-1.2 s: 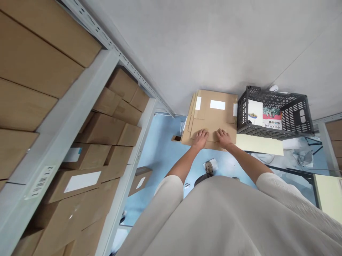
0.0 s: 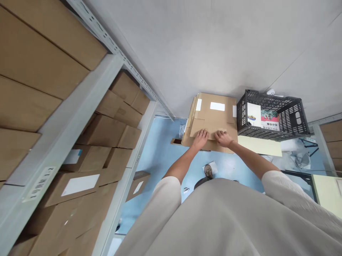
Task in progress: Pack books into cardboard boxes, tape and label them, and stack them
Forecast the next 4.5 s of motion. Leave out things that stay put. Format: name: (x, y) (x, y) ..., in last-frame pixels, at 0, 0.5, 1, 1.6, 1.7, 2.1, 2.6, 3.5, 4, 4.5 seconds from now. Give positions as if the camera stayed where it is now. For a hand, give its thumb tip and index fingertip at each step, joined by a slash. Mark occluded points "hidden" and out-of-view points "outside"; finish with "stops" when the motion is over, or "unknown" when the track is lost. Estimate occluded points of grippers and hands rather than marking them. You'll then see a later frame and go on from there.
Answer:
brown cardboard box with white labels: (215, 117) (215, 111) (218, 112) (282, 122) (305, 135) outside outside outside outside outside
left hand: (204, 139)/(209, 132) (201, 127)/(206, 118) (203, 129)/(210, 119) (247, 140)/(260, 131) (264, 148)/(277, 141) (321, 191)/(334, 191) (341, 206)/outside (321, 180)/(328, 186) (317, 182)/(320, 185) (316, 192)/(316, 190)
right hand: (218, 141)/(215, 134) (219, 128)/(215, 121) (222, 126)/(216, 117) (271, 143)/(266, 129) (288, 154)/(283, 139) outside/(338, 192) outside (335, 202)/(333, 201) outside/(341, 215) outside

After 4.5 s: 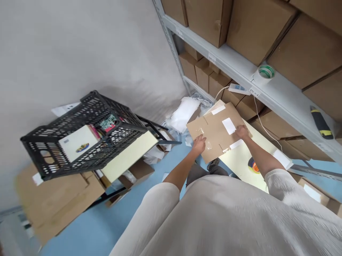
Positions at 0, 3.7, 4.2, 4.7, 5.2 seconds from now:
brown cardboard box with white labels: (218, 130) hidden (235, 141) stops

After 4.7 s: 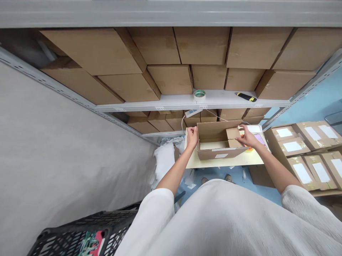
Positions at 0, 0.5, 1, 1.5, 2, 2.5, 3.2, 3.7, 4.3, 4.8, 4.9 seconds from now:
brown cardboard box with white labels: (220, 140) (220, 141) (220, 144) (220, 143) (220, 143) (225, 142) (228, 141) (226, 141) (226, 149) stops
left hand: (194, 127)/(195, 130) (201, 136)/(200, 130) (198, 136)/(199, 130) (196, 133)/(201, 133) (198, 134)/(201, 133) (210, 143)/(207, 131) (215, 142)/(211, 130) (214, 141)/(211, 129) (215, 150)/(211, 137) (215, 150)/(213, 141) (217, 151)/(218, 143)
right hand: (234, 138)/(238, 126) (237, 137)/(241, 121) (239, 137)/(238, 132) (240, 132)/(235, 133) (228, 144)/(230, 129) (234, 142)/(239, 128) (239, 141)/(243, 128) (238, 140)/(242, 127) (238, 148)/(241, 134) stops

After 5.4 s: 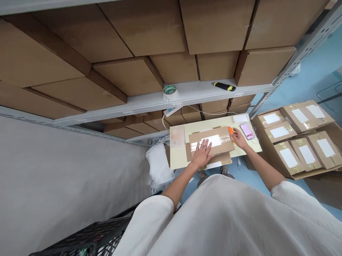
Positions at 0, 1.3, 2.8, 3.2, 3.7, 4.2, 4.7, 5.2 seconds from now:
orange and blue tape dispenser: (232, 133) (246, 129) (203, 138) (218, 136) (226, 133) (207, 138) (187, 140) (174, 144)
right hand: (232, 135)/(232, 128) (236, 137)/(238, 137) (227, 139)/(232, 132) (232, 139)/(236, 133) (232, 139)/(235, 133) (229, 139)/(227, 133) (223, 138)/(221, 132) (220, 138)/(217, 133)

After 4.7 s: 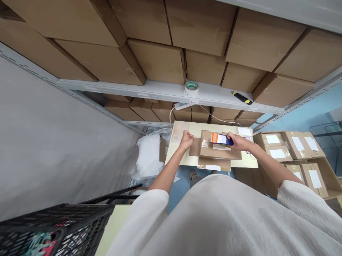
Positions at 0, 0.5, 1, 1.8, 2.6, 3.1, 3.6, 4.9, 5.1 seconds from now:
orange and blue tape dispenser: (221, 139) (217, 139) (218, 139) (218, 139) (218, 141) (245, 145) (254, 149) (245, 147) (244, 148)
left hand: (196, 138)/(189, 134) (195, 141)/(190, 139) (201, 142)/(198, 140) (200, 145)/(201, 138) (207, 148)/(206, 134) (206, 147)/(204, 134) (205, 147)/(203, 134) (208, 148)/(205, 133) (210, 150)/(206, 133)
right hand: (230, 147)/(229, 140) (227, 146)/(226, 140) (226, 145)/(225, 139) (225, 145)/(223, 137) (227, 146)/(223, 140) (254, 150)/(251, 145) (262, 154)/(260, 149) (253, 151)/(248, 145) (249, 152)/(247, 145)

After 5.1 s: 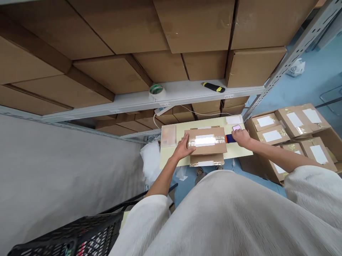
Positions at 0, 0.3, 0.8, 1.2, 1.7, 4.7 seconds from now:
brown cardboard box with white labels: (207, 144) (207, 144) (207, 144) (205, 144) (206, 145) (194, 137)
orange and blue tape dispenser: (231, 139) (229, 141) (237, 145) (233, 145) (234, 145) (228, 151)
left hand: (195, 148)/(188, 132) (195, 149)/(189, 132) (196, 149)/(189, 132) (191, 149)/(185, 132) (192, 150)/(186, 134) (167, 141)/(168, 136)
right hand: (237, 142)/(234, 135) (235, 145)/(233, 139) (238, 141)/(240, 145) (235, 149)/(236, 148) (230, 152)/(232, 147) (226, 132)/(222, 135)

